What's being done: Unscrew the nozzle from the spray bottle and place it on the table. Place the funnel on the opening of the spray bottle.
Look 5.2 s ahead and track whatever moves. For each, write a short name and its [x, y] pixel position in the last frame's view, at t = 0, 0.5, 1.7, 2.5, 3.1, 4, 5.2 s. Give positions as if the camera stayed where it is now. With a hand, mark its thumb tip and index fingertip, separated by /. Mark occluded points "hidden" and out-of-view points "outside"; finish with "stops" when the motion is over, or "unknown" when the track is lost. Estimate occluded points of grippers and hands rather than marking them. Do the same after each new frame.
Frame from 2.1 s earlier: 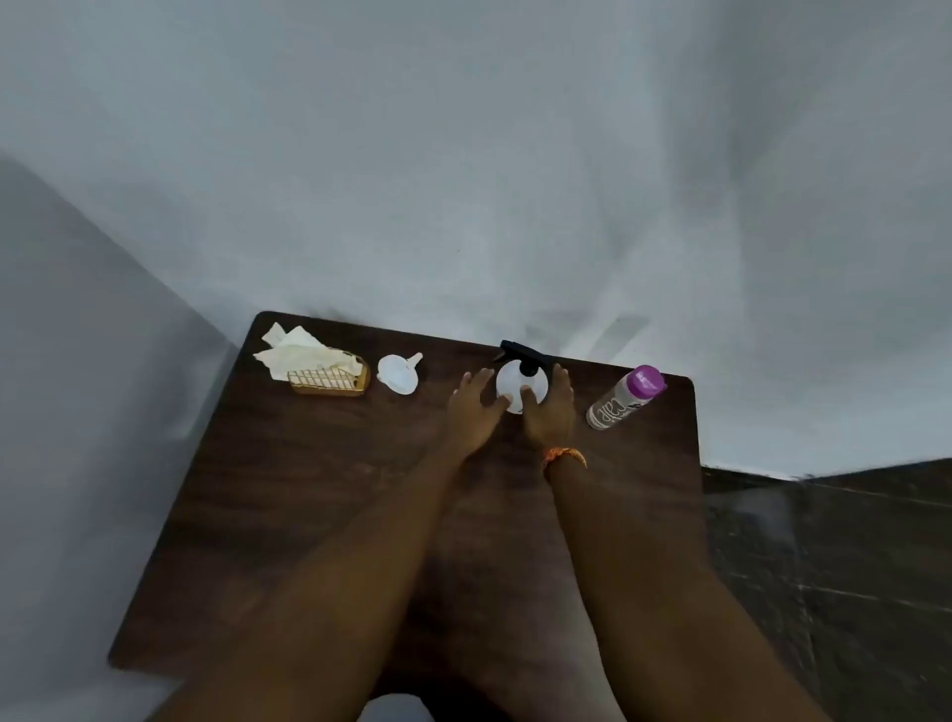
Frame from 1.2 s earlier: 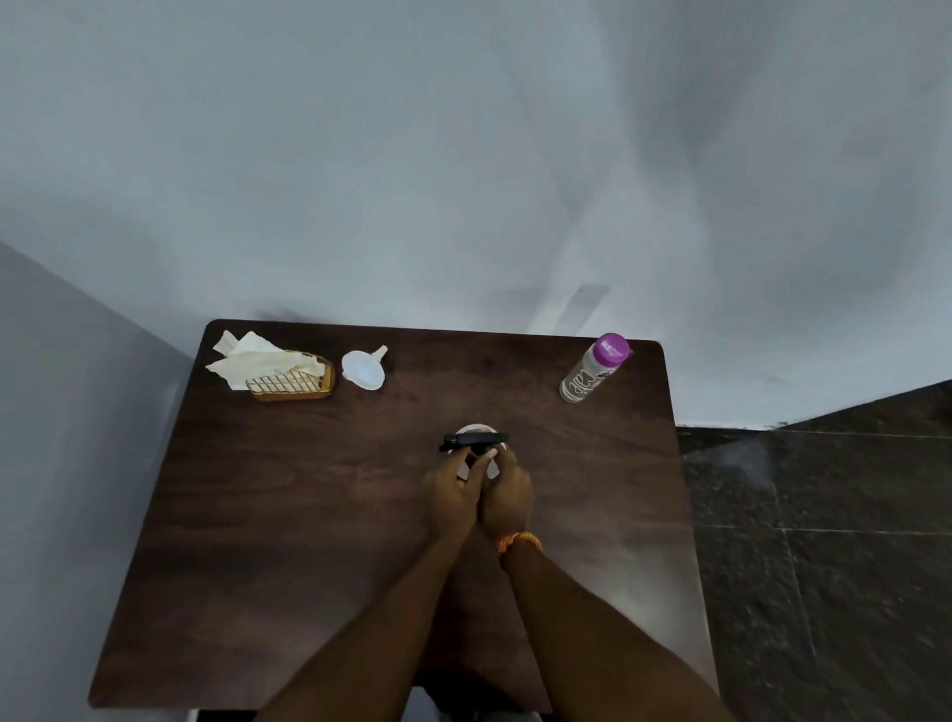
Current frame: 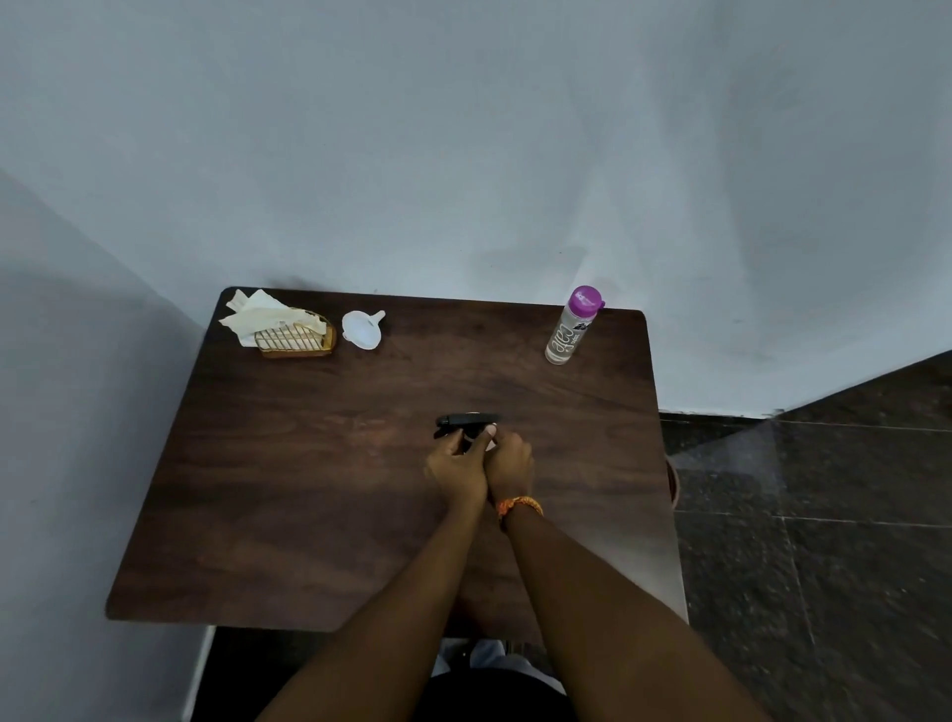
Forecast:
white spray bottle: [474, 441] [477, 446] [494, 451] [477, 458] stops
black spray nozzle with tube: [467, 423] [470, 420] [354, 335] [407, 462] [427, 548] stops
white funnel: [361, 329] [361, 329] [361, 329] [361, 329] [361, 329] [390, 326] [469, 414]
left hand: [489, 432]/[485, 436] [492, 445]/[482, 413] [398, 351]/[388, 345] [426, 478]/[408, 488] [358, 359]/[359, 360] [370, 313]/[376, 304] [461, 406]/[453, 394]
right hand: [488, 438]/[482, 445] [478, 441]/[477, 450] [487, 447]/[496, 433] [505, 457]/[499, 426] [411, 349]/[403, 360] [411, 317]/[402, 314] [491, 398]/[481, 398]

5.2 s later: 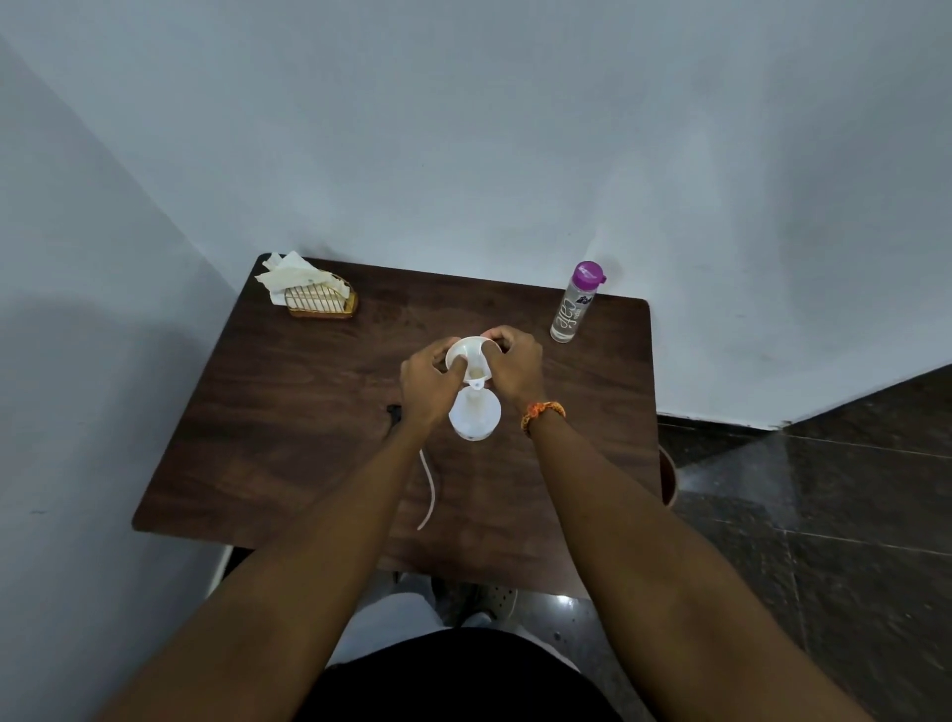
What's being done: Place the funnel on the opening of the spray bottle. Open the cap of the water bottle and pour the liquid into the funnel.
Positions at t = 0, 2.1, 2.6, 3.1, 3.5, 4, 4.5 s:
white funnel: [472, 360] [481, 379] stops
clear water bottle: [573, 310] [554, 328] [547, 364] [555, 389] [557, 394] [546, 333] [528, 309]
purple bottle cap: [588, 275] [572, 287] [566, 326] [577, 356] [577, 359] [551, 292] [505, 267]
left hand: [464, 350]/[458, 342] [591, 311]/[584, 263] [565, 349]/[570, 310] [575, 386]/[594, 336] [581, 387]/[594, 347] [551, 320]/[565, 280] [532, 258]/[508, 260]

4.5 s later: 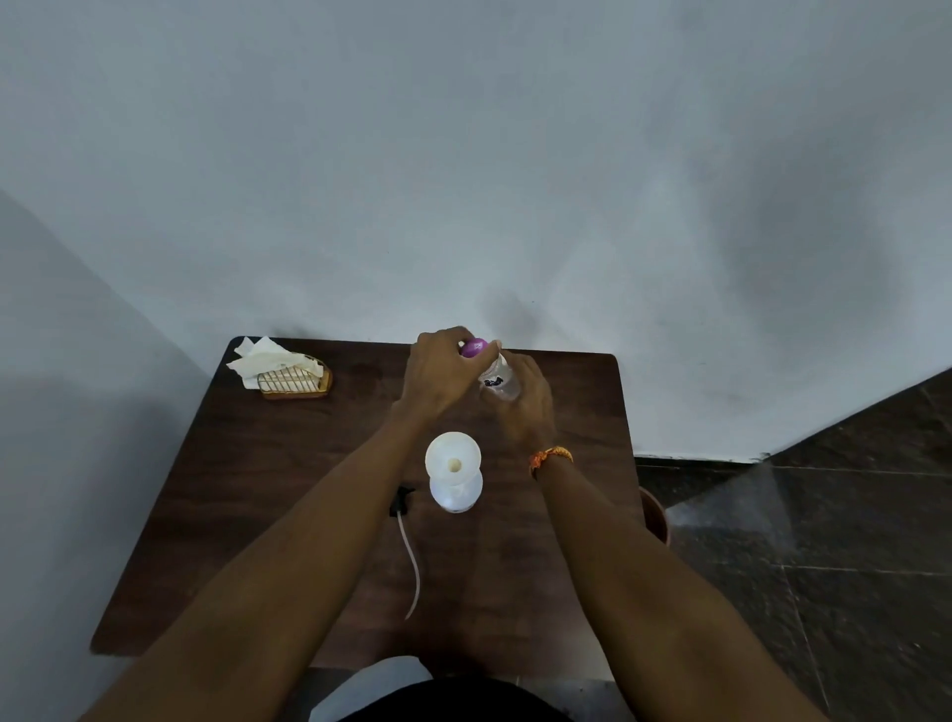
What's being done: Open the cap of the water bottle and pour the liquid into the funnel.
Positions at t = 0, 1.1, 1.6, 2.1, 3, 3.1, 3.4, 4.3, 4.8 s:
clear water bottle: [500, 378] [517, 423] [518, 420] [521, 418] [526, 406] [527, 405] [527, 400] [529, 392] [530, 392]
left hand: [496, 340]/[474, 341] [440, 442]/[437, 445] [431, 453]/[436, 443] [430, 452]/[435, 442] stops
right hand: [484, 385]/[499, 355] [500, 443]/[497, 410] [510, 442]/[492, 410] [513, 439]/[497, 408] [519, 427]/[500, 399] [519, 424]/[500, 397] [519, 422]/[500, 395] [518, 411]/[503, 385] [518, 412]/[503, 384]

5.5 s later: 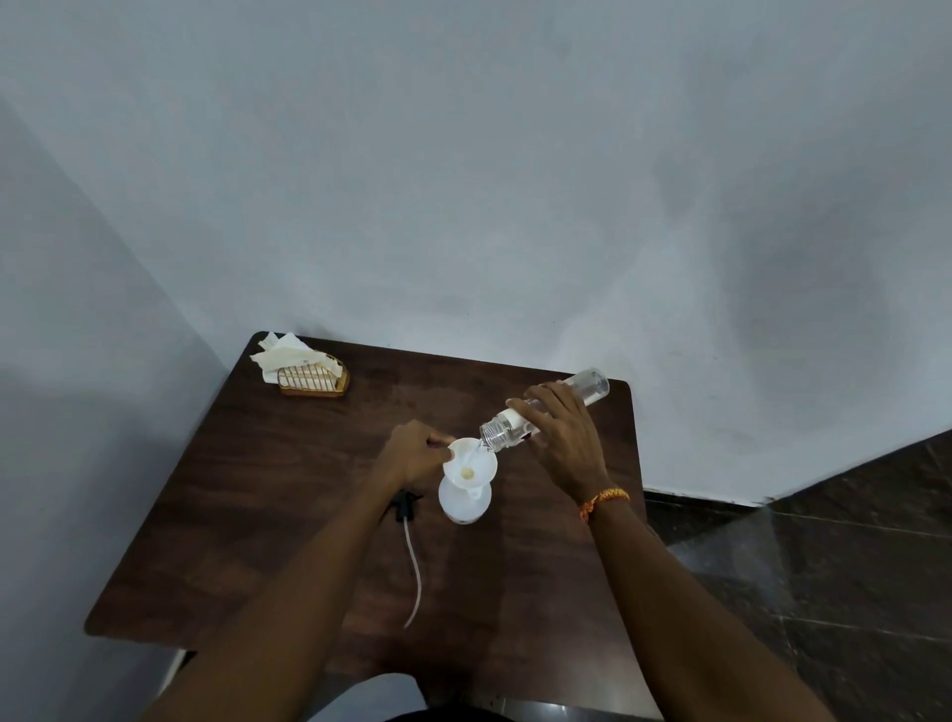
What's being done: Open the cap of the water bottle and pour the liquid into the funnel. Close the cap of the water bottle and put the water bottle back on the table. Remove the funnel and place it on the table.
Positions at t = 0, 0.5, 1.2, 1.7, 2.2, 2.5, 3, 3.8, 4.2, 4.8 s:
clear water bottle: [543, 411] [540, 423] [497, 388] [510, 379] [526, 366] [519, 373] [520, 375] [528, 389] stops
purple bottle cap: hidden hidden [471, 359] [501, 334] [523, 313] [517, 318] [528, 342] [539, 358] stops
left hand: [446, 453]/[455, 444] [449, 435]/[449, 437] [472, 346]/[480, 339] [519, 344]/[517, 310] [518, 317]/[493, 285] [537, 316]/[529, 301] [534, 359]/[537, 326] [448, 400]/[454, 394] [416, 497]/[398, 493] [453, 434]/[450, 454]
right hand: [530, 432]/[517, 401] [528, 443]/[518, 407] [481, 402]/[495, 361] [487, 370]/[505, 347] [508, 354]/[524, 329] [503, 356]/[515, 330] [510, 376]/[527, 352] [534, 425]/[533, 432] [500, 425]/[495, 429] [479, 446]/[477, 445]

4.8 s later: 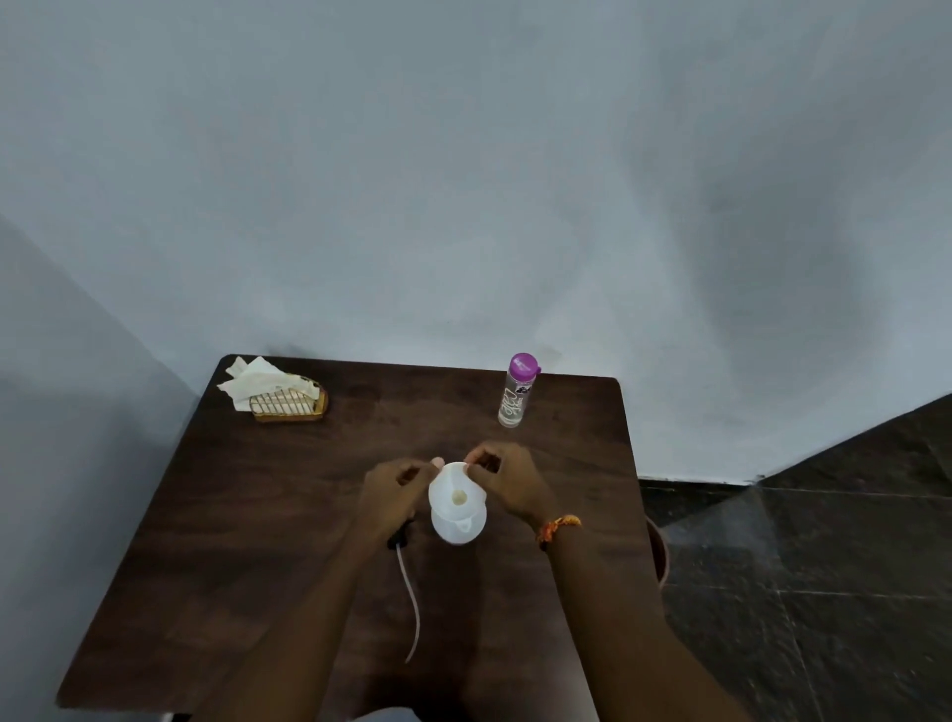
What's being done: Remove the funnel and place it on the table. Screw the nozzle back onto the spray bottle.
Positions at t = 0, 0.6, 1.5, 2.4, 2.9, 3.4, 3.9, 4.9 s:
black spray nozzle with tube: [399, 536] [399, 536] [399, 536] [399, 536] [399, 536] [382, 542] [368, 424] [492, 396]
white funnel: [458, 491] [457, 487] [361, 380] [360, 399] [365, 405] stops
left hand: [441, 461]/[440, 481] [438, 481]/[438, 469] [350, 391]/[339, 373] [345, 417]/[344, 412] [381, 500]/[361, 484] [393, 548]/[376, 537] [375, 426]/[374, 412] [473, 530]/[458, 498]
right hand: [470, 468]/[467, 467] [473, 468]/[470, 466] [382, 389]/[388, 391] [379, 413]/[380, 393] [405, 425]/[415, 389] [431, 424]/[432, 401] [395, 462]/[386, 433] [485, 424]/[494, 440]

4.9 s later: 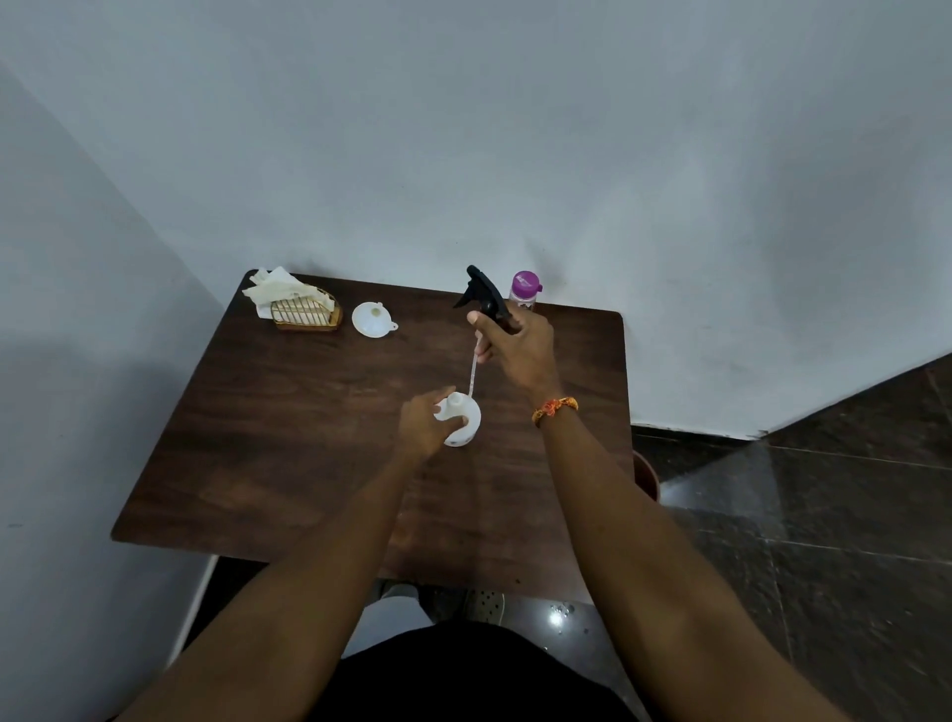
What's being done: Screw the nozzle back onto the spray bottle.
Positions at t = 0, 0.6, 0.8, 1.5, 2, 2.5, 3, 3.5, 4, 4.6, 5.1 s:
white spray bottle: [460, 420] [460, 421] [461, 420] [459, 431] [457, 431] [455, 430] [453, 432] [455, 434] [456, 434] [456, 435] [483, 467]
black spray nozzle with tube: [488, 299] [481, 293] [461, 322] [447, 391] [452, 387] [456, 386] [452, 391] [453, 393] [455, 393] [455, 392] [502, 392]
left hand: [464, 422]/[453, 396] [460, 400]/[453, 392] [464, 404]/[453, 394] [455, 414]/[451, 415] [449, 416]/[452, 412] [461, 375]/[449, 356] [463, 386]/[446, 371] [463, 387]/[446, 373] [463, 387]/[446, 373] [468, 393]/[454, 372] [471, 431]/[481, 458]
right hand: [475, 314]/[484, 332] [470, 309]/[477, 321] [453, 339]/[460, 338] [446, 406]/[457, 398] [441, 402]/[465, 400] [443, 403]/[449, 382] [446, 409]/[453, 391] [452, 409]/[461, 403] [451, 411]/[455, 403] [445, 414]/[455, 405] [484, 408]/[486, 414]

